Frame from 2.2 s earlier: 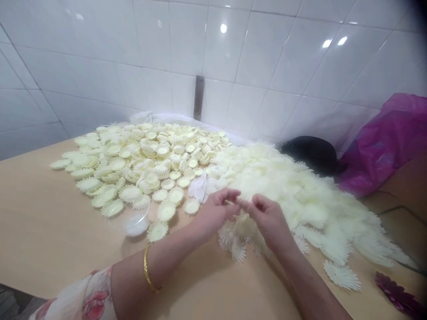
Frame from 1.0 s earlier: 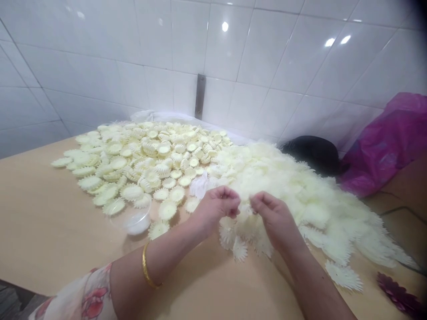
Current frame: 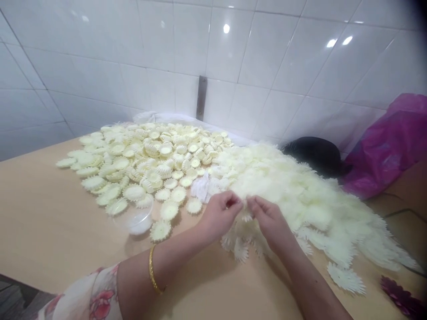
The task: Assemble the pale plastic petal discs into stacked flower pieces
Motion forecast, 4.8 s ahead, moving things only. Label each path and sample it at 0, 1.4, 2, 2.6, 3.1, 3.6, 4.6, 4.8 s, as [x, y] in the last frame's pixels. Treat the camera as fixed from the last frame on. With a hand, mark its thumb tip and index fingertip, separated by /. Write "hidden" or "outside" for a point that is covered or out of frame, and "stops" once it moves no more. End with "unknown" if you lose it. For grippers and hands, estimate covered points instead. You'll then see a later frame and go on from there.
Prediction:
thin stack of pale petal discs: [245, 209] [248, 207] [246, 200] hidden hidden hidden hidden hidden
heap of loose pale petals: [294, 196] [294, 196] [294, 196] [293, 196] [295, 187] [288, 181] [291, 190] [286, 189]
left hand: [245, 204]/[243, 210] [248, 207]/[243, 209] [237, 193]/[234, 201] [252, 254]/[250, 204] [263, 208]/[258, 182] [269, 206]/[259, 184] [205, 225]/[210, 219] [196, 216]/[204, 212]
right hand: [247, 199]/[250, 214] [252, 197]/[258, 214] [268, 186]/[268, 204] [257, 206]/[264, 184] [261, 193]/[270, 180] [265, 188]/[274, 181] [236, 196]/[232, 189] [228, 195]/[220, 187]

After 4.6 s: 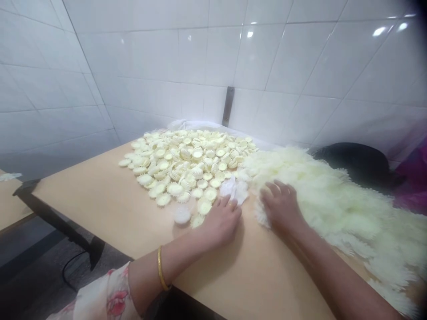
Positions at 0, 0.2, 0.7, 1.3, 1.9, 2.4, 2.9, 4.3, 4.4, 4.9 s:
thick stack of pale petal discs: [204, 206] [204, 206] [204, 206] [204, 206] [236, 203] [279, 196] [277, 198] hidden hidden [273, 214]
left hand: [237, 221]/[240, 217] [227, 213]/[233, 210] [219, 253]/[226, 255] [210, 252]/[214, 252] [225, 218]/[227, 205] [280, 195]/[272, 201] [276, 191]/[276, 203] [266, 193]/[289, 201] [273, 197]/[294, 201] [273, 207]/[276, 211]
right hand: [264, 198]/[260, 192] [255, 197]/[246, 189] [239, 201]/[237, 205] [217, 213]/[211, 204] [245, 202]/[248, 214] [279, 200]/[274, 189] [278, 204]/[272, 197] [270, 208]/[267, 185] [271, 203]/[270, 183] [293, 198]/[284, 197]

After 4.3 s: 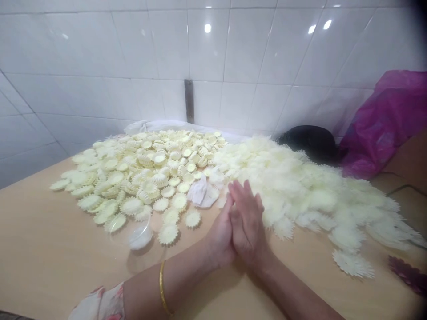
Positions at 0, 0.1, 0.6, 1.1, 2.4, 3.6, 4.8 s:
thick stack of pale petal discs: hidden hidden [242, 213] [237, 213] [239, 203] [242, 202] [238, 207]
left hand: [231, 193]/[256, 195] [238, 195]/[259, 195] [242, 204]/[245, 209] [239, 196]/[240, 201] [240, 198]/[240, 205] [241, 206]/[236, 208] [237, 200]/[243, 203]
right hand: [237, 209]/[230, 184] [237, 203]/[234, 180] [259, 192]/[251, 192] [243, 203]/[239, 205] [251, 199]/[245, 199] [251, 198]/[249, 199] [251, 199]/[252, 205]

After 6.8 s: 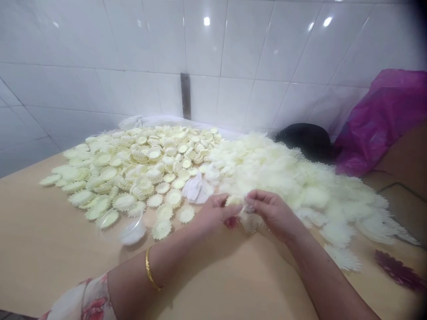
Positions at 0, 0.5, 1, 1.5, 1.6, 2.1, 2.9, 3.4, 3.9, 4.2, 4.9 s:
thick stack of pale petal discs: [234, 202] [223, 190] [231, 200] [235, 206] [238, 207] [235, 203] [237, 202] [238, 203] [236, 207] stops
left hand: [245, 207]/[241, 210] [228, 192]/[220, 194] [241, 204]/[233, 208] [232, 188]/[239, 207] [241, 196]/[240, 209] [239, 210]/[235, 208] [233, 205]/[227, 202] [234, 204]/[233, 200] [237, 205]/[232, 202] [243, 200]/[238, 201] [239, 207]/[233, 199]
right hand: [245, 199]/[247, 205] [274, 184]/[271, 187] [242, 198]/[241, 196] [237, 203]/[247, 206] [240, 200]/[248, 208] [239, 200]/[245, 210] [269, 181]/[263, 187] [258, 184]/[264, 200] [241, 197]/[245, 206] [244, 197]/[249, 215] [262, 181]/[271, 201]

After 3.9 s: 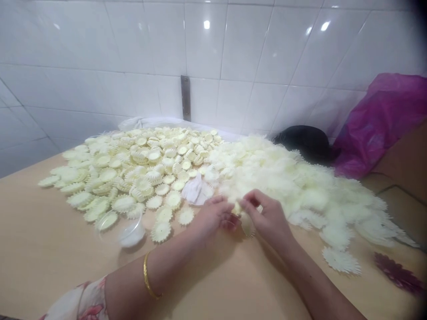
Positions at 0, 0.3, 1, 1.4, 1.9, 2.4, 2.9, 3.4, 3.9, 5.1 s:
left hand: [237, 207]/[232, 204] [243, 202]/[238, 202] [239, 209]/[233, 201] [238, 207]/[235, 205] [241, 199]/[243, 207] [237, 221]/[232, 201] [239, 220]/[238, 206] [239, 207]/[234, 209] [240, 207]/[235, 210] [245, 221]/[240, 208]
right hand: [241, 199]/[245, 208] [243, 199]/[249, 217] [262, 183]/[270, 203] [254, 191]/[258, 190] [237, 208]/[240, 210] [235, 208]/[239, 212] [247, 194]/[256, 214] [251, 194]/[263, 209] [242, 202]/[245, 200] [240, 204]/[244, 205]

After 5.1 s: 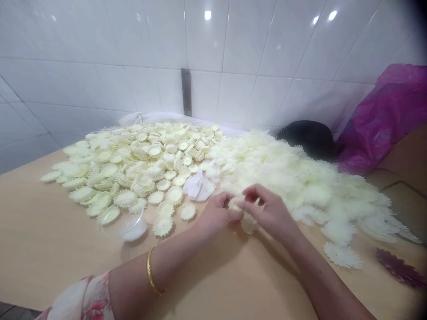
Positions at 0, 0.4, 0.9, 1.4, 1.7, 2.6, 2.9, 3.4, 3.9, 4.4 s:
left hand: [246, 216]/[241, 204] [246, 213]/[240, 201] [240, 211]/[236, 200] [240, 217]/[240, 199] [241, 215]/[241, 198] [241, 210]/[238, 201] [239, 216]/[240, 200] [240, 213]/[237, 198] [235, 215]/[237, 199] [245, 210]/[239, 204]
right hand: [241, 200]/[245, 200] [242, 197]/[250, 212] [260, 187]/[261, 188] [241, 200]/[241, 209] [246, 194]/[252, 211] [258, 186]/[259, 190] [241, 203]/[239, 208] [253, 188]/[261, 207] [239, 202]/[238, 200] [244, 194]/[253, 211]

